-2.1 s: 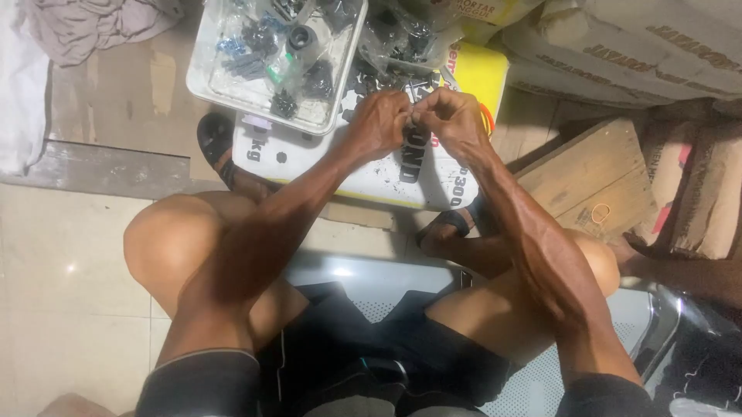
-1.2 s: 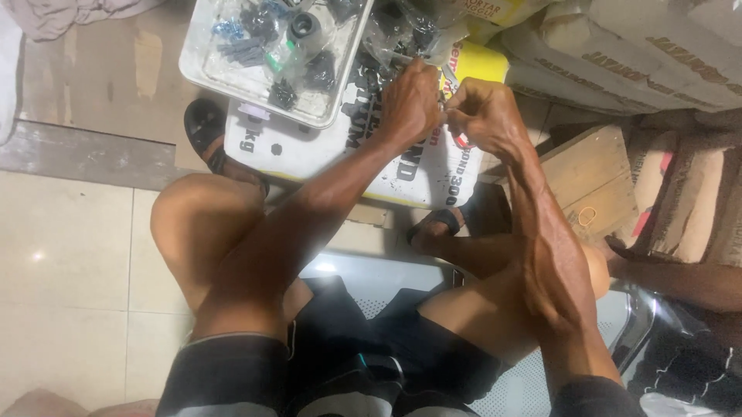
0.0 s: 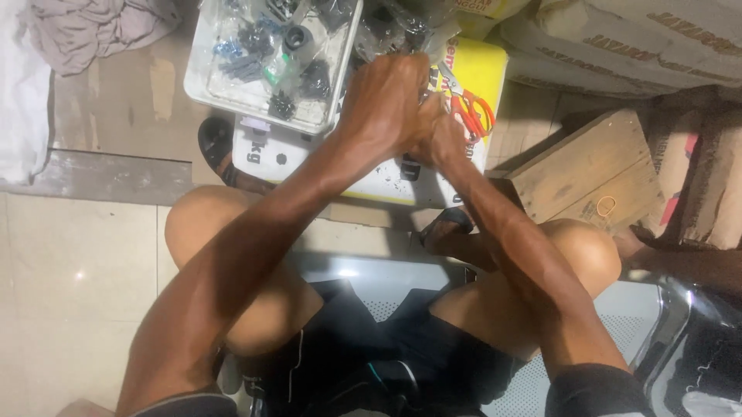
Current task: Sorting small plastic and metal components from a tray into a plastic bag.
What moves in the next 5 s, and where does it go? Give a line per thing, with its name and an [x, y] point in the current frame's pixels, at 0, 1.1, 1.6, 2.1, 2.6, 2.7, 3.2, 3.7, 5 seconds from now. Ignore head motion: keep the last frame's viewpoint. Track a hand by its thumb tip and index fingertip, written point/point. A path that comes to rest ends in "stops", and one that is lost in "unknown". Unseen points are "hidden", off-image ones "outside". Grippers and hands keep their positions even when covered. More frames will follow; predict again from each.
left hand: [420, 97]/[420, 96] [413, 105]/[418, 112] [415, 86]/[416, 91] [388, 78]/[392, 80] [390, 80]/[392, 76] [391, 82]/[397, 83] [401, 86]/[412, 93] [426, 73]/[419, 63] [395, 81]/[398, 82]
right hand: [415, 128]/[429, 107] [432, 111]/[424, 114] [439, 102]/[436, 111] [451, 103]/[457, 116] [403, 99]/[404, 111] [407, 104]/[402, 110] [440, 84]/[439, 86] [434, 75]/[440, 79] [417, 121]/[415, 128]

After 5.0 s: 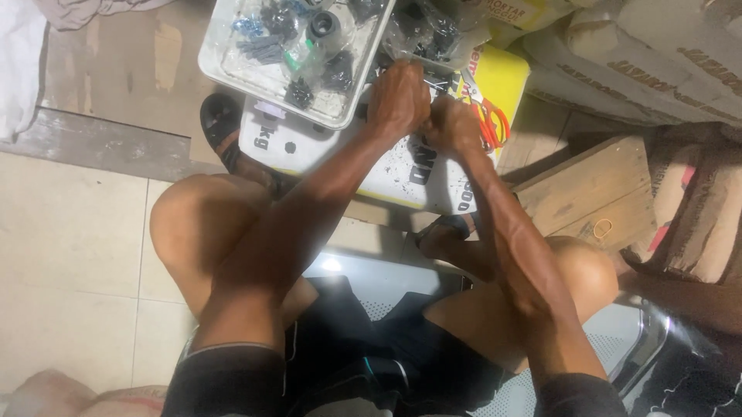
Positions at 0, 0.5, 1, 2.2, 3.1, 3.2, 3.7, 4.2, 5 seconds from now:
left hand: [417, 77]/[419, 79] [437, 91]/[443, 100] [428, 86]/[437, 92] [420, 77]/[419, 71] [445, 83]/[444, 93] [440, 79]/[439, 85] [439, 88]/[438, 99] [456, 77]/[447, 61] [412, 85]/[413, 82]
right hand: [432, 121]/[429, 128] [470, 83]/[468, 81] [462, 89]/[458, 90] [460, 91]/[447, 91] [479, 87]/[470, 83] [481, 94]/[479, 79] [466, 101]/[461, 97] [464, 90]/[462, 94] [475, 113]/[469, 112]

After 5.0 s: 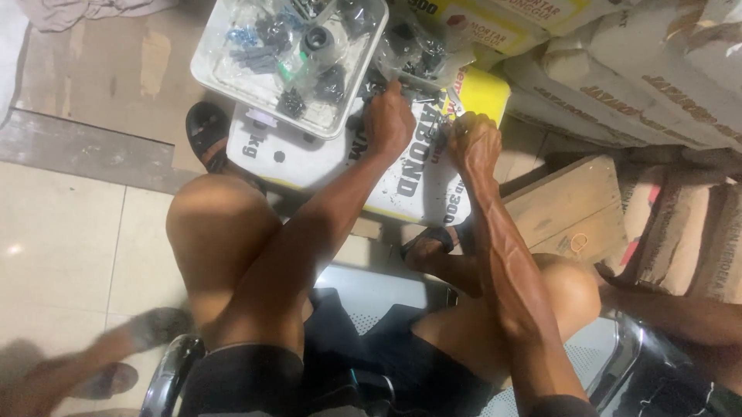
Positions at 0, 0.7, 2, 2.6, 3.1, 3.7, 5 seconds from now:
left hand: [402, 100]/[403, 97] [408, 88]/[411, 91] [449, 103]/[450, 111] [404, 105]/[403, 108] [415, 83]/[412, 84] [418, 102]/[427, 103] [431, 90]/[435, 101]
right hand: [461, 129]/[455, 128] [437, 103]/[439, 100] [477, 105]/[471, 107] [447, 130]/[447, 119] [426, 115]/[422, 124] [435, 118]/[428, 107] [442, 108]/[450, 106]

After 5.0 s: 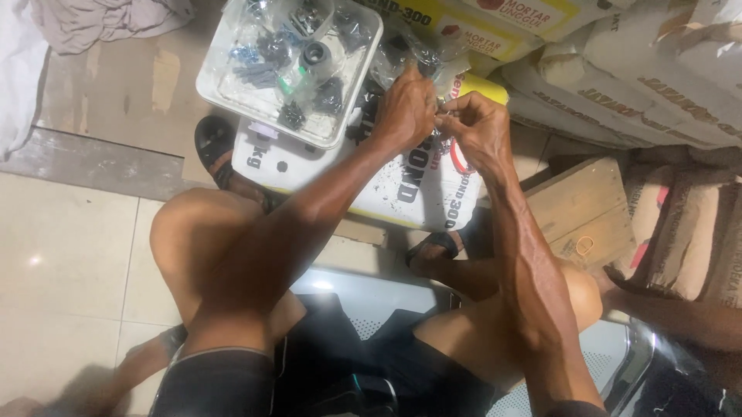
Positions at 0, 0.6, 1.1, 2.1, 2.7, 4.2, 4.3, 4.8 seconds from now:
small metal nail: hidden hidden hidden hidden hidden [462, 109] [464, 108] [444, 117]
left hand: [428, 98]/[431, 109] [415, 90]/[415, 89] [426, 99]/[428, 106] [440, 88]/[435, 96] [398, 79]/[401, 85] [449, 105]/[442, 127] [426, 101]/[430, 121] [424, 126]/[421, 136]
right hand: [437, 116]/[444, 114] [453, 135]/[445, 135] [426, 136]/[426, 142] [450, 92]/[451, 100] [466, 128]/[459, 127] [476, 105]/[472, 103] [477, 103]/[478, 105] [444, 121]/[446, 123]

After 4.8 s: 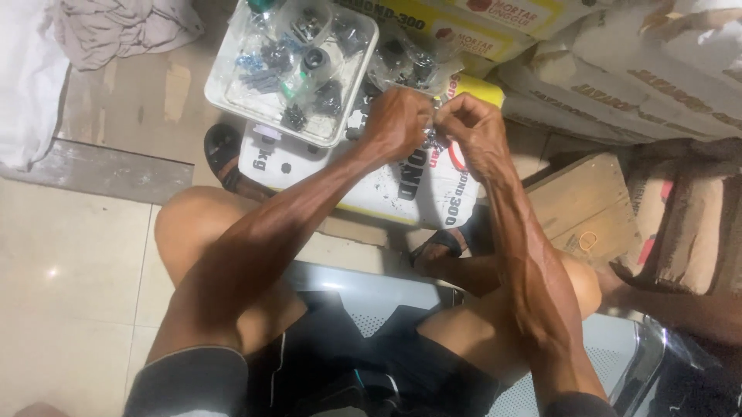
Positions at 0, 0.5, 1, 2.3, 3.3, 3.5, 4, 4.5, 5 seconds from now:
left hand: [419, 123]/[416, 132] [437, 93]/[433, 105] [431, 101]/[430, 105] [414, 92]/[414, 104] [429, 112]/[432, 105] [427, 105]/[429, 91] [423, 109]/[428, 103] [431, 88]/[433, 84] [423, 93]/[432, 100]
right hand: [437, 115]/[438, 117] [440, 109]/[445, 107] [446, 119]/[443, 122] [416, 113]/[419, 102] [450, 105]/[454, 121] [449, 131]/[447, 142] [451, 141]/[449, 141] [447, 109]/[443, 118] [444, 114]/[444, 123]

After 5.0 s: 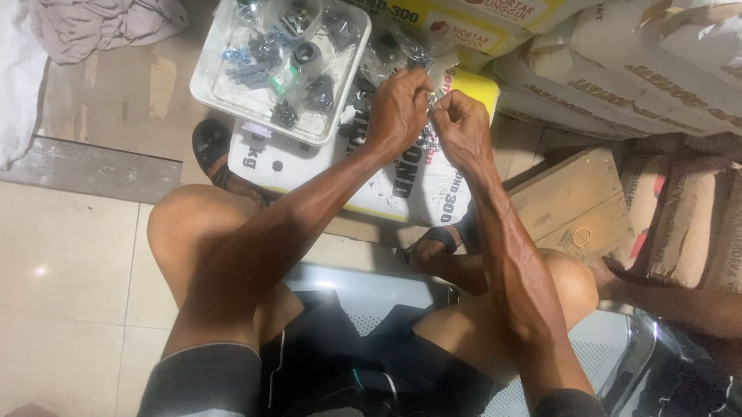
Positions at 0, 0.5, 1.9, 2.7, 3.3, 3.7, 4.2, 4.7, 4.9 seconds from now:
small metal nail: [432, 105] [427, 90] hidden hidden hidden hidden hidden hidden hidden
left hand: [418, 88]/[428, 96] [417, 77]/[422, 84] [385, 122]/[384, 123] [410, 97]/[414, 91] [423, 106]/[425, 113] [400, 102]/[409, 108] [387, 122]/[392, 120] [386, 103]/[378, 129] [401, 116]/[411, 123]
right hand: [440, 110]/[439, 120] [428, 100]/[428, 86] [433, 119]/[433, 119] [425, 126]/[417, 113] [435, 114]/[433, 115] [430, 117]/[423, 118] [430, 134]/[429, 130] [435, 123]/[431, 127] [453, 109]/[453, 116]

